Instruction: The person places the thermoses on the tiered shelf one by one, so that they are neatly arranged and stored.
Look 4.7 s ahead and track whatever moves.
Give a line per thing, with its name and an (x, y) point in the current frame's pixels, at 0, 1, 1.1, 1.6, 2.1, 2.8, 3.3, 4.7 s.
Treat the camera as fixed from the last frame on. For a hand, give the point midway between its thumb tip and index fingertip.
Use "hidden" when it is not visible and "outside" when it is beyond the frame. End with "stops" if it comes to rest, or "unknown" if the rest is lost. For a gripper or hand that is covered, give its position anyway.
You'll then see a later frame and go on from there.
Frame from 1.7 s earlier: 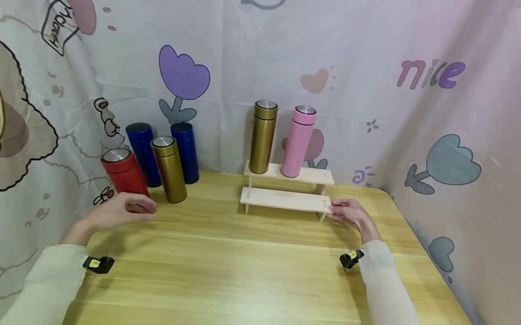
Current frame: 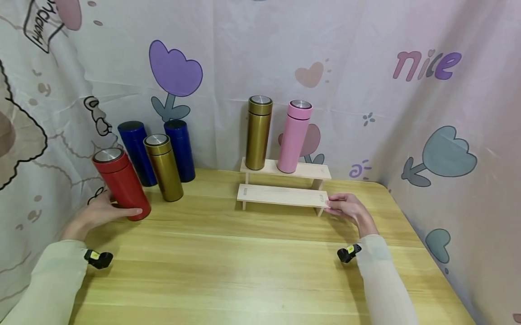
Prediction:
red thermos: (122, 184) (122, 185) (124, 187) (136, 183) (146, 185) (159, 183) (178, 180) (223, 176)
left hand: (124, 202) (124, 203) (125, 203) (137, 202) (145, 205) (159, 202) (177, 198) (220, 193)

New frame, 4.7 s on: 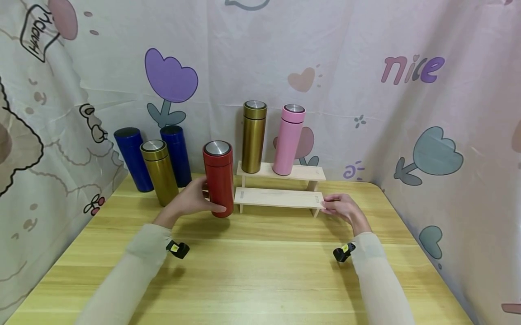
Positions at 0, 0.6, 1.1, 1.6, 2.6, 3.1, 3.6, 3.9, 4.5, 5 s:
red thermos: (220, 179) (232, 179) (239, 181) (242, 182) (276, 175) (289, 170) (298, 160) (306, 157) (318, 155) (322, 150)
left hand: (217, 196) (229, 197) (236, 198) (239, 199) (270, 194) (285, 188) (296, 176) (302, 172) (309, 170) (312, 164)

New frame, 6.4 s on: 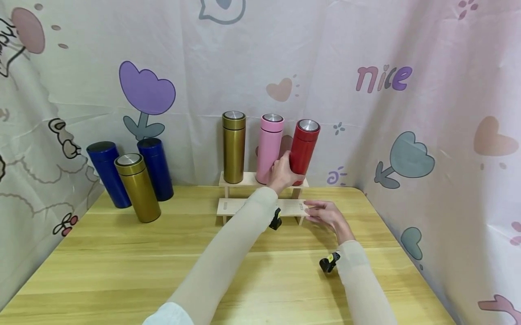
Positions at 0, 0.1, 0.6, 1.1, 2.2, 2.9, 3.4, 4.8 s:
left hand: (295, 165) (294, 165) (293, 166) (294, 165) (286, 172) (261, 176) (243, 184) (193, 197)

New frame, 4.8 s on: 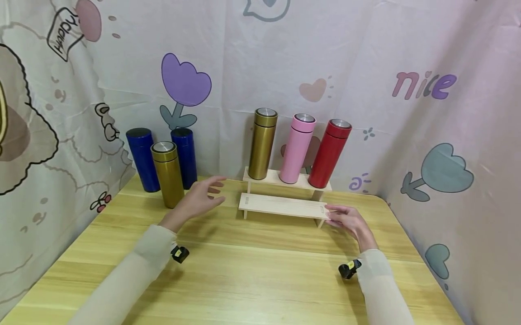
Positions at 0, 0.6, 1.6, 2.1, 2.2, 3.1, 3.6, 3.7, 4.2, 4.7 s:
left hand: (220, 189) (191, 197) (162, 192) (153, 197) (152, 196) (164, 189) (163, 190) unknown

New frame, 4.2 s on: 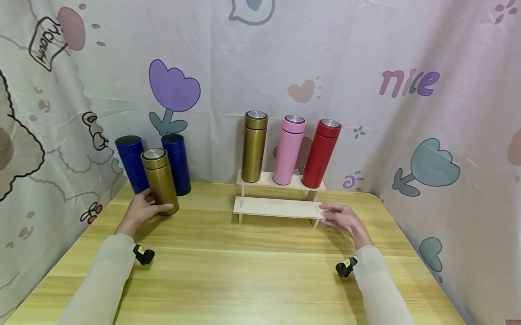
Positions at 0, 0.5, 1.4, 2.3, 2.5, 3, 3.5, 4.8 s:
gold thermos: (161, 181) (161, 180) (161, 176) (183, 174) (188, 174) (203, 174) (217, 174) (255, 176)

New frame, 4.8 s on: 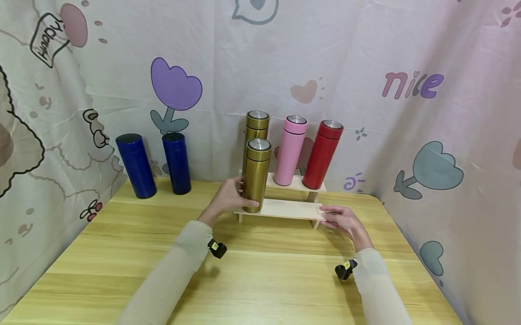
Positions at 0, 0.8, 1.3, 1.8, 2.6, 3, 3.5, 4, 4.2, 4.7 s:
gold thermos: (256, 176) (282, 177) (299, 179) (313, 182) (322, 183) stops
left hand: (248, 193) (273, 194) (289, 195) (303, 199) (312, 198) stops

